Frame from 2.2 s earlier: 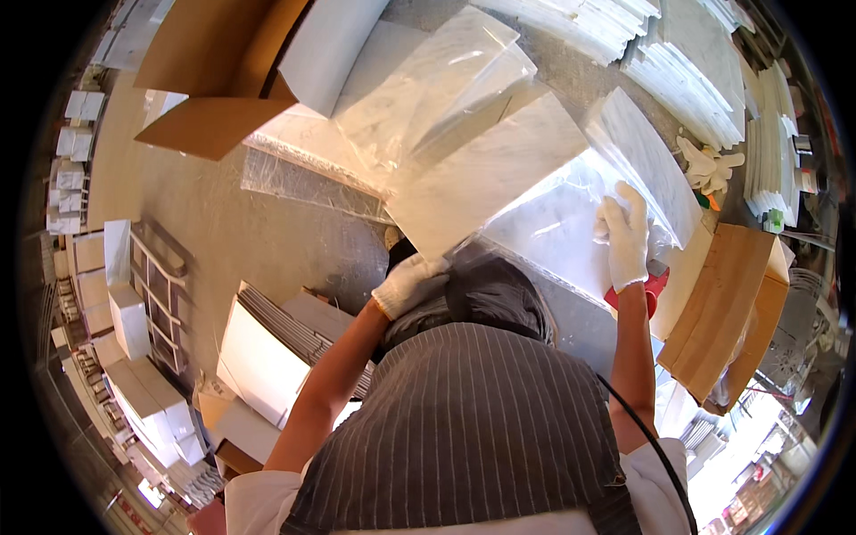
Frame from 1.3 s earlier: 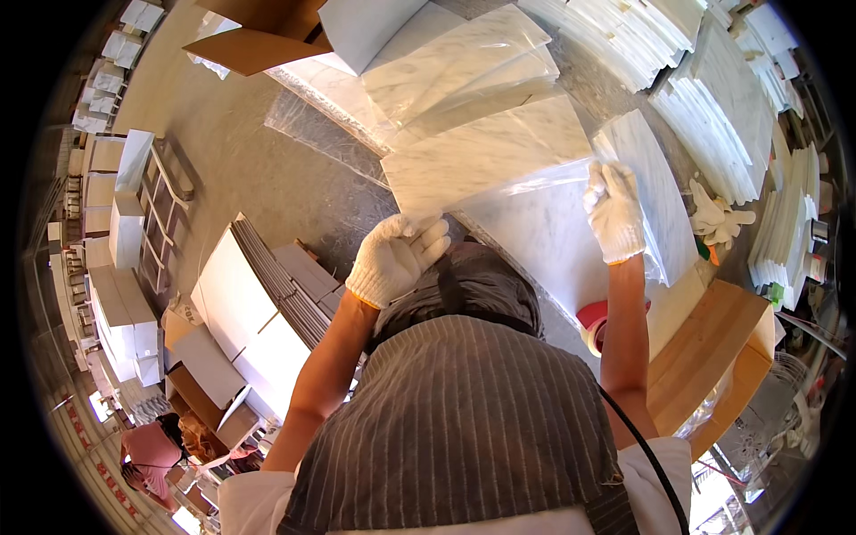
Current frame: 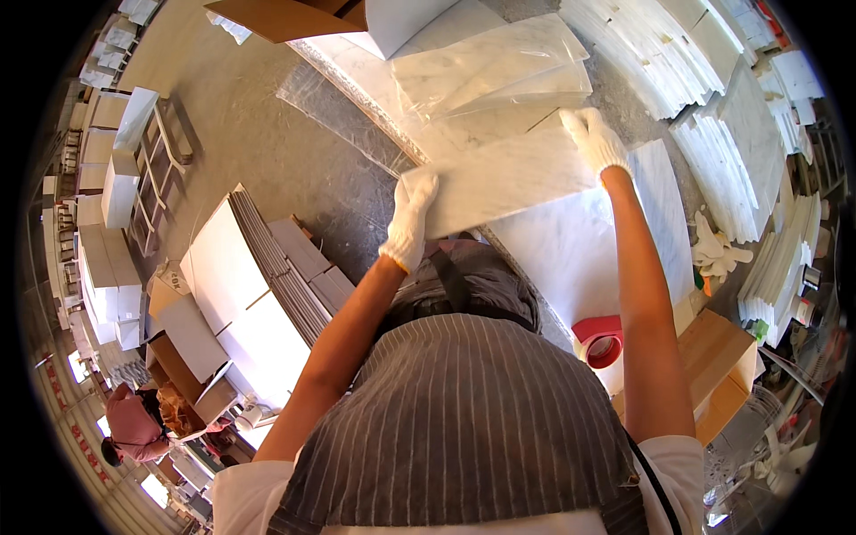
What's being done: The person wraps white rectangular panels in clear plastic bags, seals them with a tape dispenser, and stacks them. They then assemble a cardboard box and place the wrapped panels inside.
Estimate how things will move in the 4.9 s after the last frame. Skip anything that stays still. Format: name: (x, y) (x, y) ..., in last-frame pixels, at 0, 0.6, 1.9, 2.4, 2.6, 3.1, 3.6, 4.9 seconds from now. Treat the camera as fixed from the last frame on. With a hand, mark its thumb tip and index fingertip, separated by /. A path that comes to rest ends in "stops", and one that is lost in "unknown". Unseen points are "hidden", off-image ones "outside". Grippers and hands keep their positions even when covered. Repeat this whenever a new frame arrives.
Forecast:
plastic-wrapped bundle of white marble panels: (498, 181) (482, 199) (516, 239) (528, 219) (529, 216) (532, 225) (525, 224) (412, 48)
left hand: (427, 180)/(424, 172) (399, 176)/(409, 181) (467, 151)/(464, 142) (469, 146)/(471, 132) (468, 149)/(467, 134) (475, 220)/(509, 150) (462, 202)/(499, 149) (210, 126)/(254, 2)
right hand: (564, 114)/(579, 118) (566, 158)/(568, 164) (614, 260)/(594, 263) (632, 258)/(621, 237) (594, 253)/(631, 232) (564, 277)/(612, 228) (584, 273)/(600, 225) (605, 147)/outside

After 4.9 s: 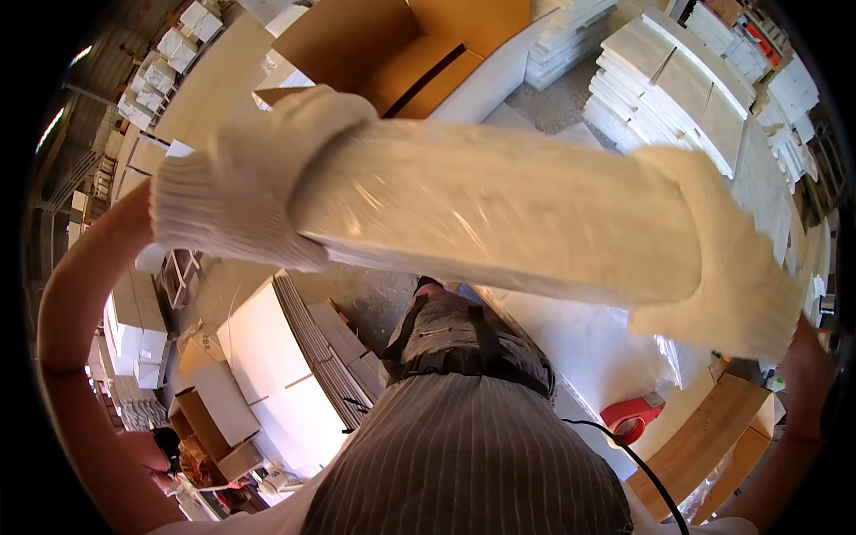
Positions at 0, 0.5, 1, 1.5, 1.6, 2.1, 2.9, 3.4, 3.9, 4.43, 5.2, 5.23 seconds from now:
plastic-wrapped bundle of white marble panels: (495, 207) (347, 14) (390, 81) (401, 106) (396, 107) (399, 114) (391, 108) (387, 96) stops
plastic-wrapped bundle of white marble panels: (552, 189) (552, 189) (552, 189) (552, 189) (552, 189) (552, 189) (552, 189) (552, 189) (551, 189) (557, 191) (536, 198) (535, 198)
left hand: (306, 254)/(346, 132) (272, 44)/outside (331, 70)/(375, 45) (346, 89)/(383, 69) (346, 91)/(379, 74) (398, 87)/(396, 92) (391, 67)/(392, 73) (337, 198)/(371, 162) (549, 189)/(543, 148) (580, 171)/(575, 151) (470, 179)/(464, 173) (471, 178)/(466, 171)
right hand: (642, 308)/(637, 160) (432, 56)/outside (425, 132)/(457, 86) (434, 150)/(456, 122) (430, 151)/(450, 128) (452, 61)/(484, 45) (531, 248)/(551, 245) (581, 243)/(638, 245) (618, 182)/(624, 178) (623, 177)/(627, 177) (612, 166)/(612, 169) (612, 165)/(610, 168)

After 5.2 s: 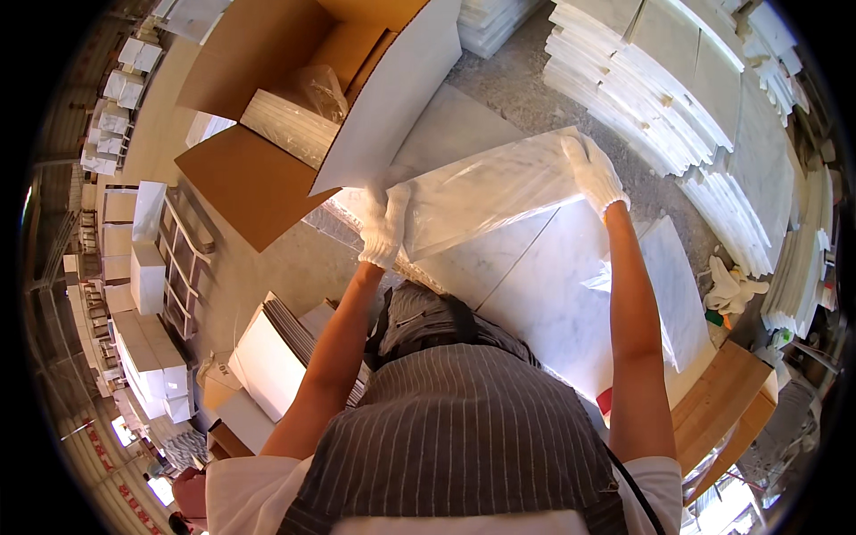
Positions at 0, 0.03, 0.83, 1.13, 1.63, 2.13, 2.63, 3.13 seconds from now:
plastic-wrapped bundle of white marble panels: (484, 191) (483, 191) (473, 251) (475, 252) (471, 251) (473, 250) (479, 245) (469, 289)
left hand: (406, 191)/(400, 182) (406, 190)/(402, 179) (392, 265)/(370, 233) (330, 278)/(360, 252) (381, 273)/(368, 255) (402, 258)/(381, 234) (393, 239)/(400, 236) (406, 228)/(409, 257)
right hand: (567, 138)/(569, 136) (566, 136)/(566, 135) (568, 212)/(569, 218) (568, 210)/(569, 222) (569, 211)/(568, 216) (571, 209)/(573, 208) (565, 205)/(569, 202) (568, 274)/(543, 304)

